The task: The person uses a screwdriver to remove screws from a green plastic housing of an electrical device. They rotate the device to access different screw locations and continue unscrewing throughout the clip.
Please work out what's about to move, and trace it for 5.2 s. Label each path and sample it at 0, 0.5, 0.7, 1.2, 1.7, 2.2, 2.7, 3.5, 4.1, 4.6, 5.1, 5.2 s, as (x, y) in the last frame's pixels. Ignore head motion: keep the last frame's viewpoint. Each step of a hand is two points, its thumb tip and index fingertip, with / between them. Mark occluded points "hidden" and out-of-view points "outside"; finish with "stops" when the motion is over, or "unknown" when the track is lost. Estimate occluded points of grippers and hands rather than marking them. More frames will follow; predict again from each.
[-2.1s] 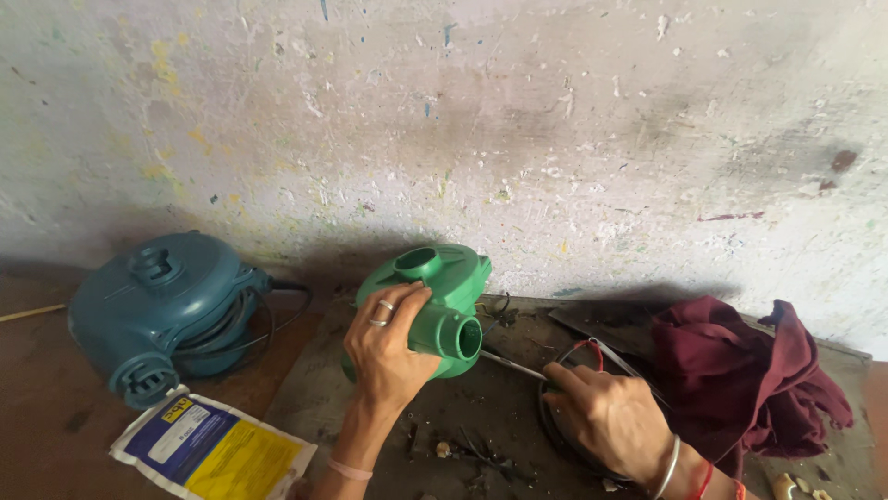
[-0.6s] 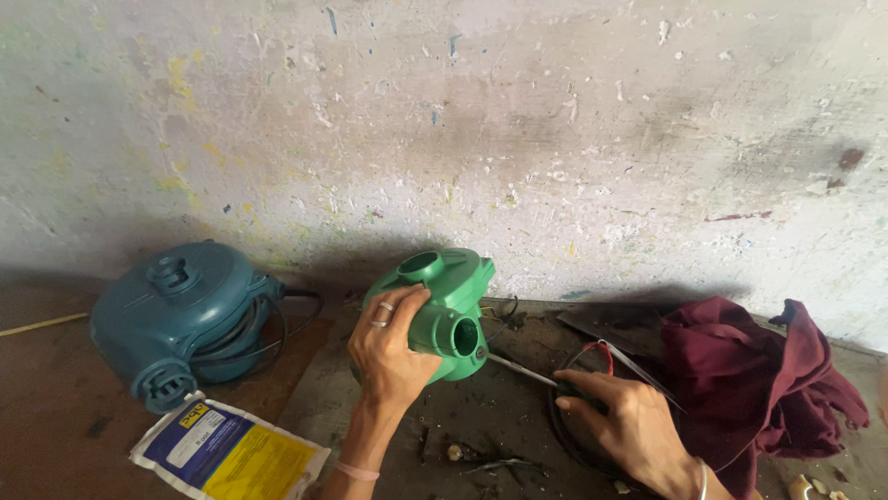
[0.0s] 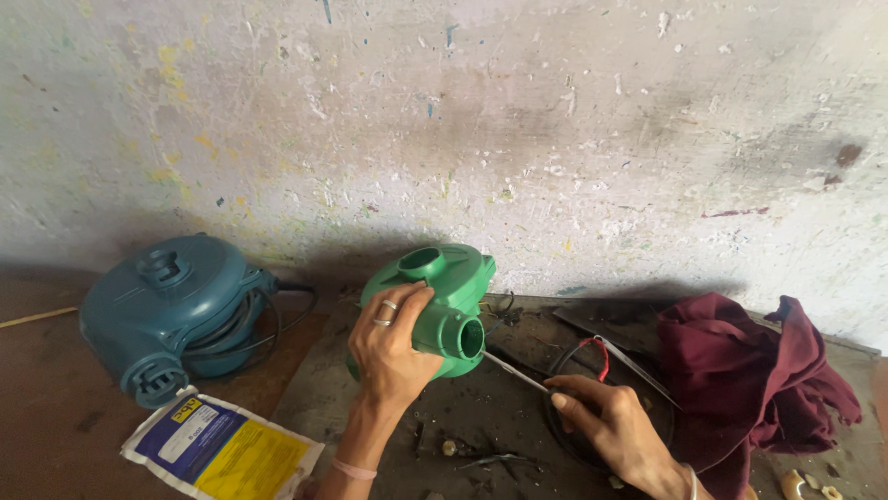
green-handled screwdriver: (548, 392) (547, 394) (547, 394) (555, 373) (549, 375) (553, 378) (548, 380) (548, 387) (548, 382) (549, 391) (564, 365) (575, 366)
right hand: (557, 398)/(547, 379) (556, 404)/(548, 383) (555, 408)/(549, 382) (580, 397)/(570, 364) (561, 392)/(562, 370) (573, 402)/(562, 367) (555, 401)/(552, 370) (551, 410)/(556, 378) (554, 400)/(555, 371) (558, 390)/(546, 401) (570, 384)/(572, 356) (581, 389)/(581, 354)

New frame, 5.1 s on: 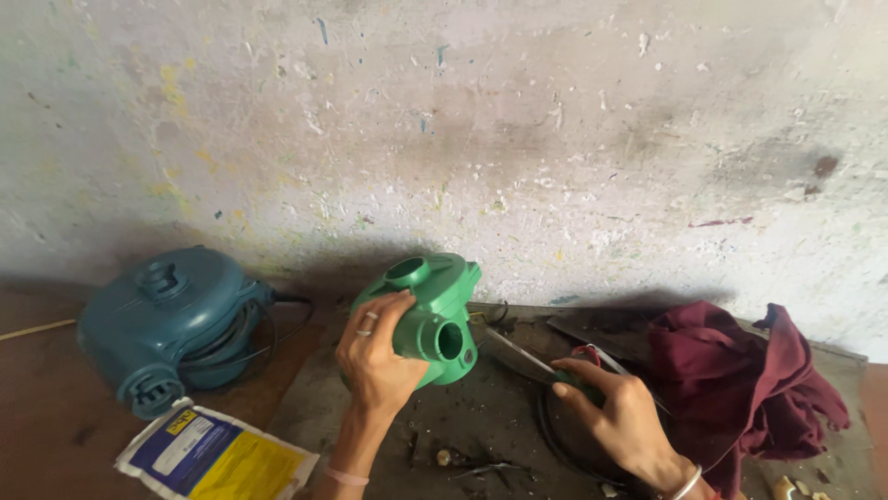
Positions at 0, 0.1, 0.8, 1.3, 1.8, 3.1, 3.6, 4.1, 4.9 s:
green plastic blower housing: (420, 317) (421, 316) (424, 308) (400, 318) (466, 335) (441, 320) (447, 314) (449, 314) (473, 355)
green-handled screwdriver: (555, 372) (566, 374) (585, 357) (591, 350) (604, 347) (583, 356) (581, 361) (579, 362) (605, 348)
left hand: (425, 325)/(410, 299) (427, 322)/(410, 300) (404, 305)/(376, 294) (349, 300)/(330, 299) (428, 316)/(413, 298) (387, 298)/(359, 285) (441, 331)/(425, 314) (486, 361)/(468, 284) (472, 339)/(439, 286)
right hand: (561, 391)/(563, 364) (572, 396)/(572, 362) (586, 372)/(592, 346) (599, 366)/(597, 341) (612, 359)/(609, 344) (592, 370)/(587, 348) (591, 375)/(584, 354) (585, 375)/(582, 355) (614, 359)/(604, 345)

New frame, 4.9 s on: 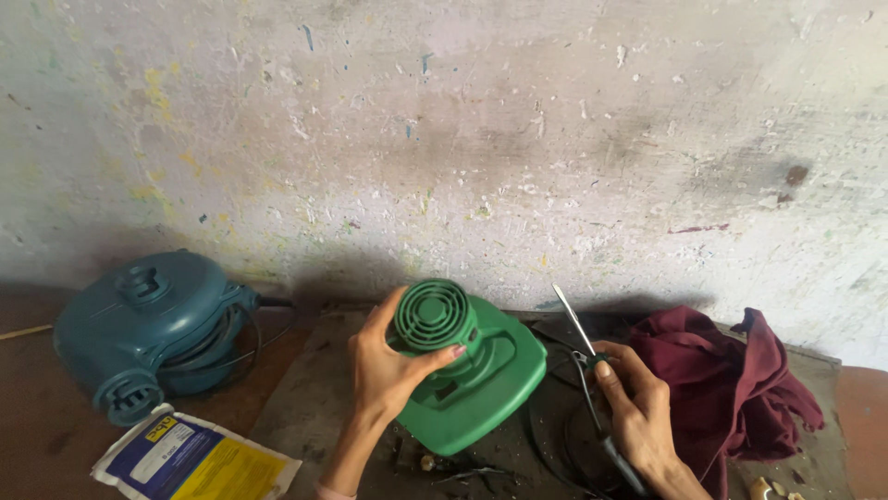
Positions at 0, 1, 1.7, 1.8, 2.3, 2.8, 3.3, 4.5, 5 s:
green plastic blower housing: (461, 364) (454, 334) (462, 341) (461, 343) (462, 343) (466, 346) (461, 345) (460, 347) (454, 348)
green-handled screwdriver: (592, 354) (573, 349) (578, 346) (571, 356) (565, 367) (564, 370) (560, 361) stops
small black screw cap: hidden (470, 296) (487, 313) (487, 315) (488, 315) (490, 319) (484, 314) hidden hidden
left hand: (459, 348)/(426, 294) (451, 312)/(441, 275) (469, 325)/(442, 285) (469, 326)/(436, 283) (470, 328)/(435, 285) (475, 338)/(437, 262) (474, 336)/(454, 264) (496, 342)/(494, 281) (520, 350)/(513, 340)
right hand: (601, 365)/(592, 351) (588, 376)/(598, 351) (591, 375)/(595, 350) (587, 377)/(592, 361) (584, 385)/(592, 369) (583, 375)/(579, 363) (575, 384)/(573, 352) (587, 376)/(579, 360) (574, 394)/(586, 351)

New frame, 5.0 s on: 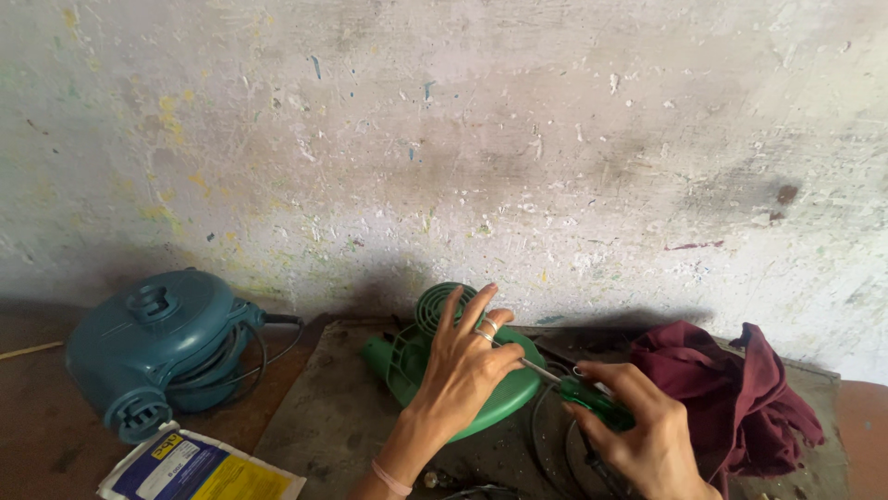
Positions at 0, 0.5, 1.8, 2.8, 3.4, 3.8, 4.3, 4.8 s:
green-handled screwdriver: (561, 383) (569, 371) (572, 377) (569, 377) (571, 378) (569, 379) (577, 396) (546, 445)
small black screw cap: hidden (484, 340) (488, 342) (488, 342) (490, 342) (491, 343) (492, 343) (470, 305)
left hand: (523, 368)/(516, 358) (493, 371)/(486, 293) (480, 356)/(456, 295) (476, 357)/(453, 295) (485, 359)/(495, 320) (494, 356)/(493, 342) (496, 350)/(489, 340) (471, 309)/(470, 301)
right hand: (576, 411)/(588, 369) (615, 379)/(599, 375) (602, 387)/(603, 378) (587, 400)/(596, 370) (595, 400)/(594, 370) (587, 404)/(588, 367) (595, 415)/(594, 385) (561, 454)/(562, 424)

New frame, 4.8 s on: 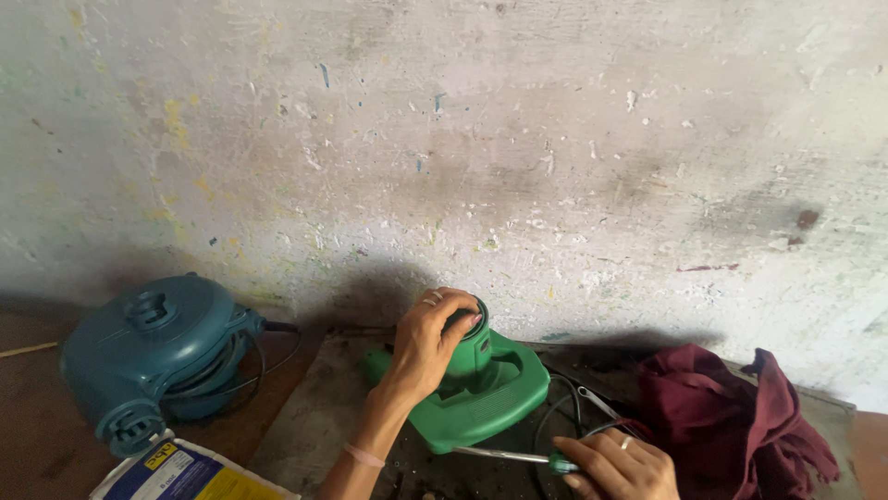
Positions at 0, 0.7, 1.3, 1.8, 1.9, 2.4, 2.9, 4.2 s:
green plastic blower housing: (466, 378) (463, 380) (442, 364) (442, 364) (442, 364) (469, 376) (469, 374) (459, 356)
green-handled screwdriver: (548, 461) (512, 491) (499, 494) (499, 494) (499, 494) (499, 494) (501, 496) (512, 462)
left hand: (473, 318)/(473, 310) (461, 321)/(459, 305) (526, 384)/(553, 353) (537, 396)/(570, 368) (540, 397)/(573, 368) (479, 345)/(448, 292) (492, 348)/(440, 287) (482, 309)/(457, 277)
right hand: (563, 468)/(564, 438) (534, 498)/(527, 473) (556, 416)/(563, 382) (546, 405)/(544, 383) (548, 405)/(545, 383) (506, 472)/(510, 458) (512, 475)/(517, 463) (539, 481)/(530, 455)

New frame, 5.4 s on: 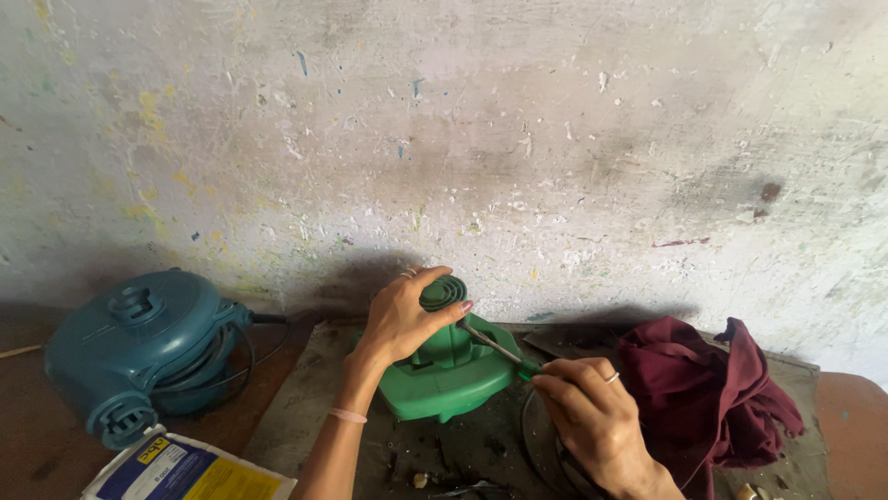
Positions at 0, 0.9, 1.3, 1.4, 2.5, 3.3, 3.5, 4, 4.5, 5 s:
green-handled screwdriver: (523, 365) (506, 354) (512, 358) (514, 358) (526, 367) (518, 362) (519, 361) (510, 365) (514, 362) (507, 366)
left hand: (470, 308)/(445, 273) (469, 312)/(445, 273) (438, 280)/(445, 275) (435, 288)/(449, 280) (430, 283)/(439, 276) (456, 356)/(454, 284) (453, 353)/(453, 284) stops
right hand: (544, 391)/(540, 376) (525, 384)/(523, 364) (529, 383)/(535, 361) (532, 383)/(537, 370) (538, 392)/(535, 355) (526, 387)/(522, 348) (526, 382)/(526, 347) (519, 388)/(519, 352) (531, 382)/(519, 363) (517, 393)/(513, 358)

